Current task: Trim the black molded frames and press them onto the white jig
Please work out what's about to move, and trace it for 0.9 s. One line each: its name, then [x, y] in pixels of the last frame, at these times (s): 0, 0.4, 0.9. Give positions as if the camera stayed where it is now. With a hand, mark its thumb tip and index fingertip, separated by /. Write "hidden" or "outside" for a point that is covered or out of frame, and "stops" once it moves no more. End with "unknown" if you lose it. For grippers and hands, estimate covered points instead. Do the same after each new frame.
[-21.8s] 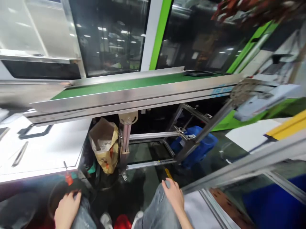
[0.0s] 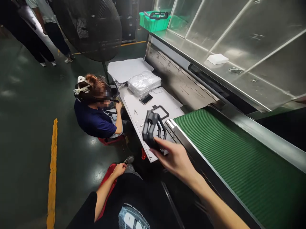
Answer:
black molded plastic frame: [152, 130] [158, 107] hidden
black molded plastic frame: [158, 130] [159, 108] hidden
left hand: [127, 168]/[127, 167] [118, 162]/[121, 161] [121, 155]/[124, 156]
right hand: [154, 148]/[151, 141] [153, 112]/[153, 111] unknown

